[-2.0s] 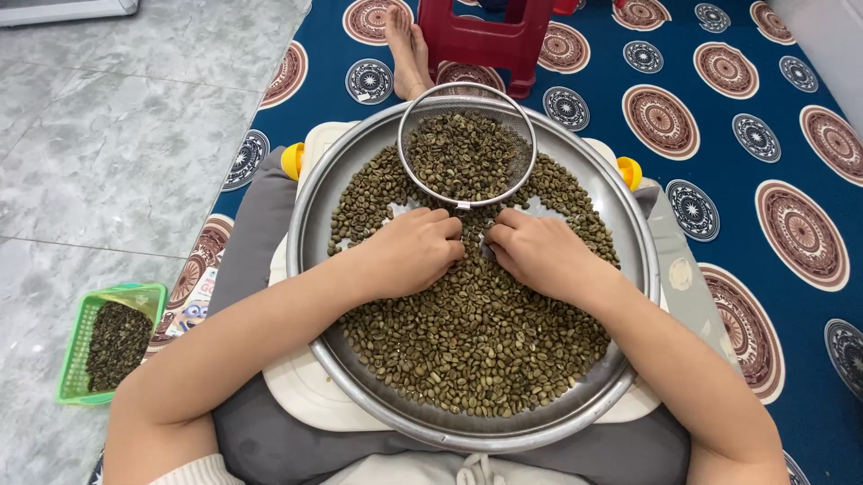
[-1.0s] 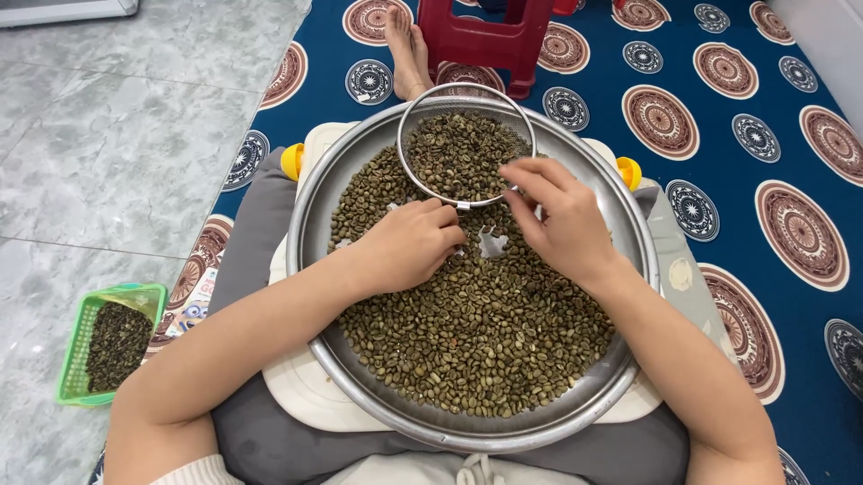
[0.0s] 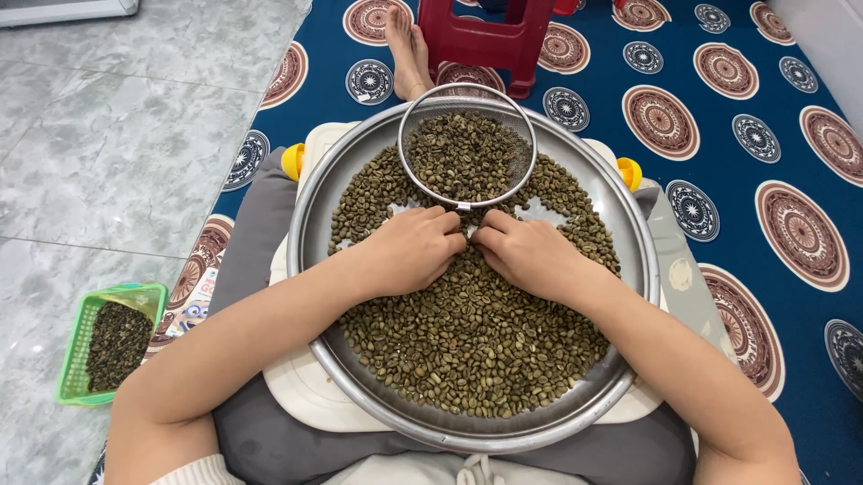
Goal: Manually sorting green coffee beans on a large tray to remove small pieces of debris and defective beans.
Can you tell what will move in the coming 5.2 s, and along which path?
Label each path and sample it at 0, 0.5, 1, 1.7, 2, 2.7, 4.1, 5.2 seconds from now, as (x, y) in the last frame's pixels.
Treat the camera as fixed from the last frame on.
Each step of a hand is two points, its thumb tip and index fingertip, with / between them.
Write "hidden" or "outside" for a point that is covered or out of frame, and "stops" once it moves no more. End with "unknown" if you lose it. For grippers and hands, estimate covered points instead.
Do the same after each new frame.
left hand: (445, 252)/(451, 242) (456, 231)/(466, 230) (433, 189)/(440, 176) (431, 238)/(435, 232) (432, 237)/(440, 236) (430, 237)/(437, 244) (443, 231)/(457, 233) (446, 251)/(457, 244)
right hand: (487, 245)/(488, 246) (504, 194)/(495, 172) (556, 223)/(550, 219) (543, 223)/(544, 217) (519, 217)/(518, 215) (525, 224)/(521, 220) (544, 220)/(545, 216) (514, 311)/(512, 311)

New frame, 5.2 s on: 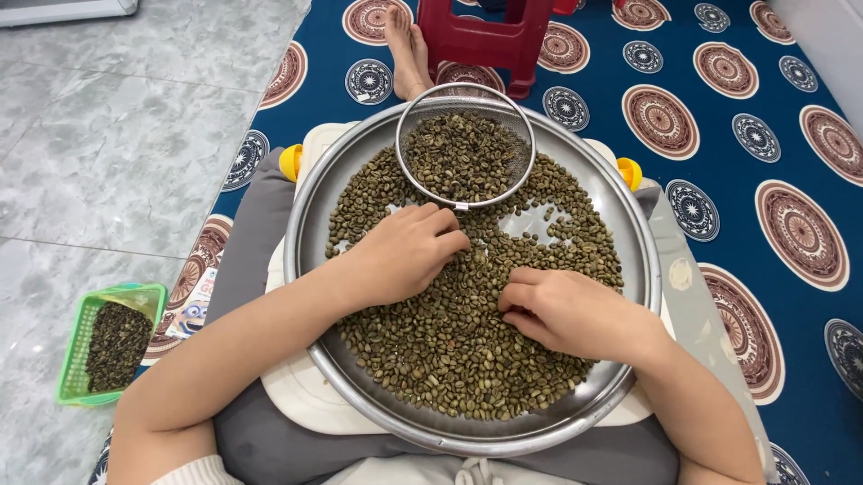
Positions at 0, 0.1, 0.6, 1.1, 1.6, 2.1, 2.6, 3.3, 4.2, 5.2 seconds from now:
left hand: (445, 252)/(456, 245) (446, 252)/(457, 245) (490, 301)/(495, 306) (495, 299)/(486, 299) (469, 204)/(480, 204) (453, 216)/(460, 219) (459, 284)/(453, 279) (460, 292)/(463, 286) (461, 260)/(464, 261) (466, 286)/(473, 288)
right hand: (513, 312)/(511, 312) (510, 310)/(509, 310) (518, 248)/(520, 252) (519, 243)/(518, 251) (514, 177)/(506, 166) (462, 305)/(457, 283) (488, 262)/(482, 257) (493, 267)/(478, 262) (513, 251)/(508, 246) (495, 278)/(489, 278)

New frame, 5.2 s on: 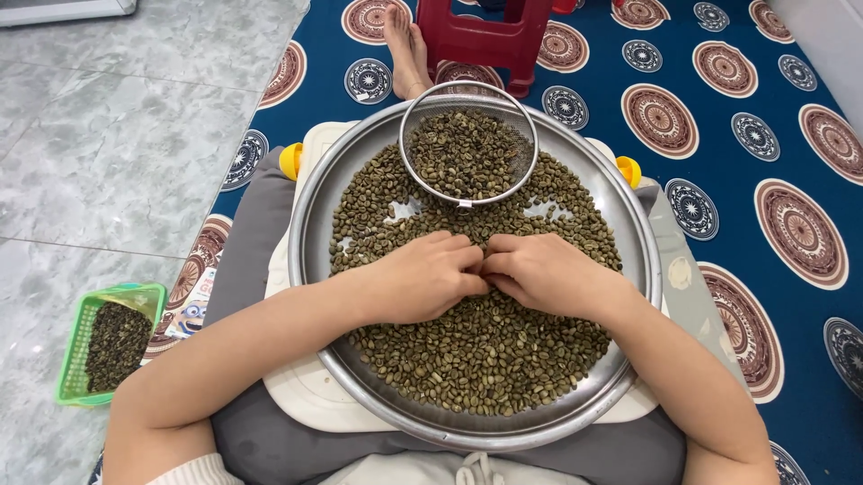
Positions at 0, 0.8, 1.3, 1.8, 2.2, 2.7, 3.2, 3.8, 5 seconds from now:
green coffee bean: hidden hidden hidden hidden hidden (503, 199) (494, 217) hidden hidden
left hand: (468, 284)/(475, 285) (471, 281)/(468, 273) (438, 179)/(467, 149) (456, 217)/(481, 217) (462, 225)/(477, 232) (466, 234)/(477, 240) (473, 274)/(476, 276) (444, 189)/(449, 188) (432, 294)/(424, 252)
right hand: (497, 276)/(491, 276) (504, 215)/(494, 213) (490, 272)/(477, 273) (487, 289)/(469, 292) (470, 282)/(470, 275) (511, 204)/(507, 200) (505, 221)/(498, 214) (497, 278)/(498, 276) (534, 168)/(533, 161)

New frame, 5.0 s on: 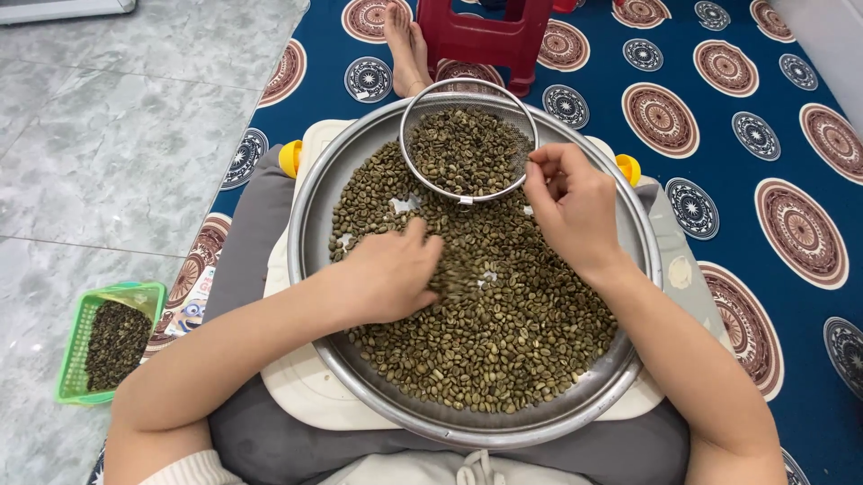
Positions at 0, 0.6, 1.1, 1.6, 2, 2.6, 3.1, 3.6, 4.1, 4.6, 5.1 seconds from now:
left hand: (432, 292)/(423, 250) (447, 236)/(449, 237) (449, 238)/(448, 239) (458, 269)/(459, 265) (455, 267)/(458, 263) (455, 251)/(457, 247) (455, 263)/(458, 264) (455, 203)/(461, 204) (449, 193)/(450, 192) (461, 178)/(465, 170) (451, 254)/(451, 257)
right hand: (534, 166)/(532, 159) (498, 260)/(485, 262) (491, 272)/(489, 270) (501, 197)/(487, 192) (497, 222)/(480, 217) (488, 264)/(489, 263) (497, 229)/(497, 226) (494, 251)/(483, 252) (482, 247)/(489, 245) (491, 209)/(484, 199) (467, 269)/(466, 271)

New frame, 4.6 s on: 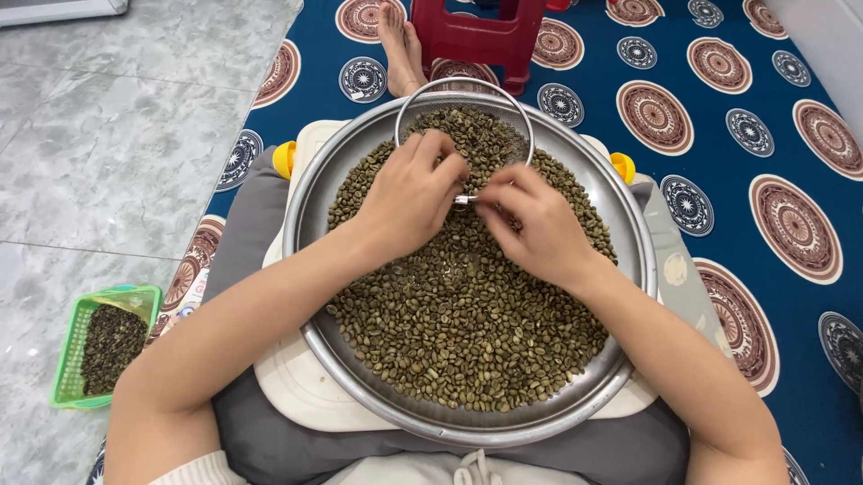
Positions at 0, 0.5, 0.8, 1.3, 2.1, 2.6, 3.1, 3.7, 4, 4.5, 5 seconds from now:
left hand: (456, 179)/(459, 171) (446, 256)/(446, 258) (442, 256)/(440, 256) (444, 269)/(441, 265) (436, 260)/(433, 259) (438, 257)/(436, 254) (449, 266)/(452, 263) (449, 254)/(447, 242) (449, 246)/(452, 241) (445, 248)/(448, 245) (442, 249)/(444, 250)
right hand: (485, 210)/(478, 200) (462, 270)/(461, 272) (464, 267)/(466, 267) (476, 265)/(478, 260) (458, 271)/(457, 272) (468, 257)/(466, 258) (499, 168)/(494, 147) (487, 271)/(480, 270) (480, 284)/(472, 282) (482, 251)/(467, 250) (494, 269)/(481, 272)

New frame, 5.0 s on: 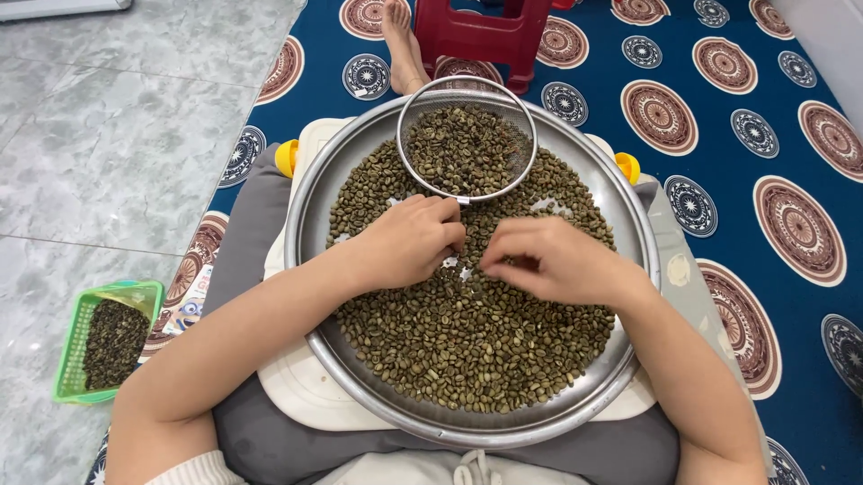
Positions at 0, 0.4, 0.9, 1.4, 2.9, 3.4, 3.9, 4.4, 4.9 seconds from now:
left hand: (446, 248)/(448, 248) (453, 267)/(451, 267) (454, 290)/(453, 287) (450, 193)/(456, 186) (441, 258)/(441, 246) (445, 263)/(442, 254) (441, 184)/(452, 176) (445, 248)/(454, 238) (453, 252)/(449, 237)
right hand: (498, 268)/(485, 271) (484, 296)/(481, 294) (500, 194)/(502, 186) (480, 262)/(477, 264) (482, 258)/(480, 258) (476, 259)/(479, 255) (492, 195)/(480, 192) (472, 258)/(469, 253) (473, 256)/(477, 253)

